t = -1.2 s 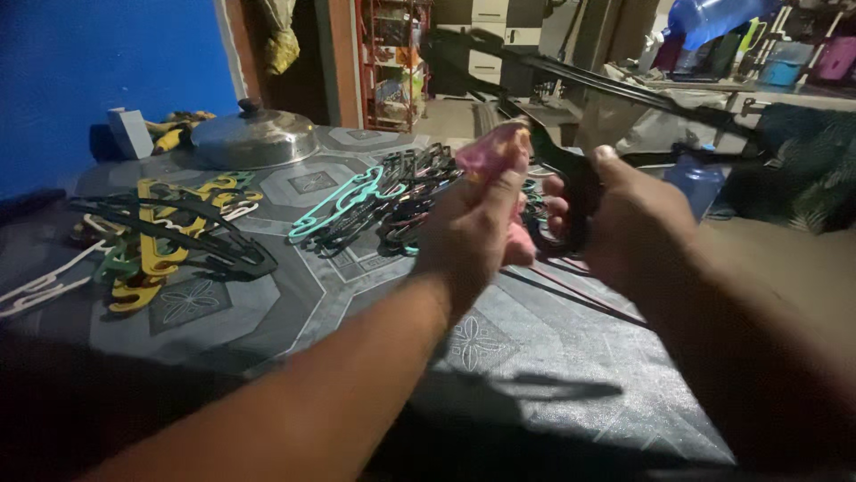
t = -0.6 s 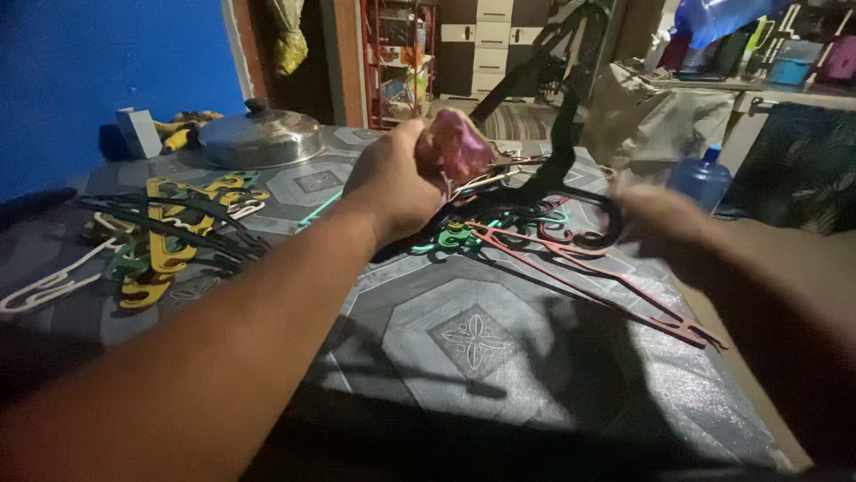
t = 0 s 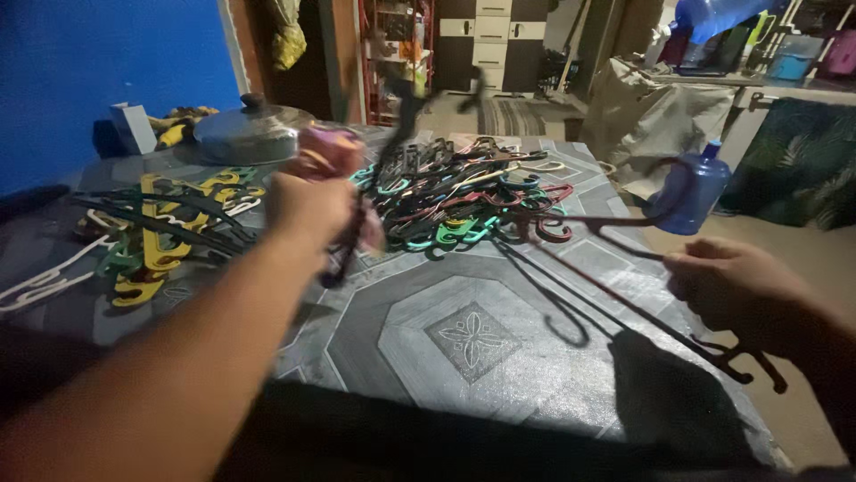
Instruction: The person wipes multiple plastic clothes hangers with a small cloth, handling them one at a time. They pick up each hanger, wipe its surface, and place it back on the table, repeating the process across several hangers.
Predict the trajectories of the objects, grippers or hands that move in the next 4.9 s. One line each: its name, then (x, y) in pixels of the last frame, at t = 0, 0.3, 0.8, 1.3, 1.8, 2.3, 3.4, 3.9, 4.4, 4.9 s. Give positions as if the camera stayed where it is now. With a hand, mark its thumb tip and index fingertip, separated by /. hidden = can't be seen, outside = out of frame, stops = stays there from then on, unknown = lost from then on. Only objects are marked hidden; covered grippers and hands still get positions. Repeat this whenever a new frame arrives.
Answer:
pink cloth: (332, 161) (173, 135) (167, 190) (223, 215) (275, 161) (489, 144) (489, 265) (413, 198) (495, 155) (531, 211)
black plastic hanger: (377, 167) (219, 166) (143, 210) (160, 222) stops
dark red plastic hanger: (622, 268) (622, 253) (593, 256) (590, 261) (550, 227) (524, 194) (479, 187) (490, 226) (531, 134) (529, 138)
left hand: (351, 189)/(343, 175) (186, 126)/(162, 123) (200, 211)/(133, 196) (212, 248)/(201, 234) (291, 182)/(244, 174) (480, 148)/(489, 155) (488, 254)/(514, 260) (427, 180)/(435, 180) (510, 140)/(517, 140) (535, 207)/(554, 212)
right hand: (674, 262)/(669, 278) (693, 262)/(672, 271) (649, 259)/(633, 267) (649, 276)/(635, 285) (611, 239)/(596, 249) (566, 205)/(556, 208) (540, 251)/(521, 273) (566, 288)/(554, 313) (570, 189)/(544, 202) (572, 208)/(552, 219)

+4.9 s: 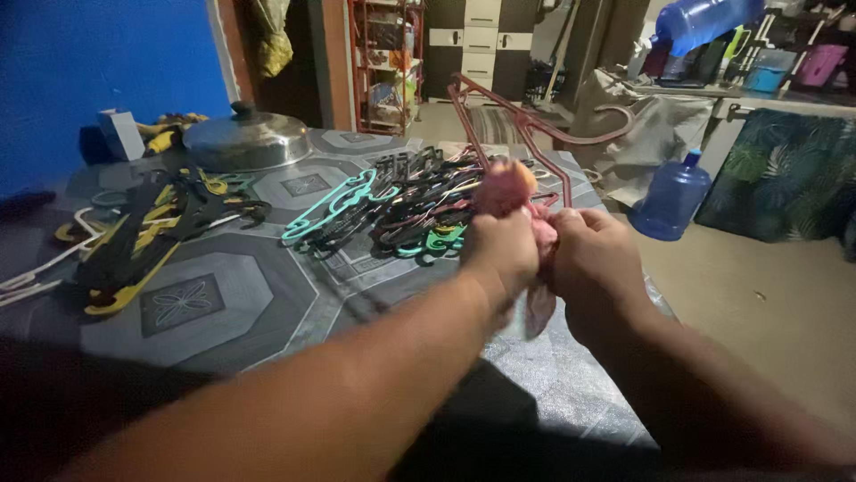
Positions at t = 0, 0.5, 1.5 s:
pink cloth: (519, 217) (504, 211) (396, 200)
dark red plastic hanger: (515, 147) (508, 143) (501, 210)
left hand: (523, 213)/(542, 218) (512, 223)/(516, 242) (395, 183)/(404, 186)
right hand: (558, 214)/(539, 225) (546, 207)/(524, 215) (619, 248)/(599, 267)

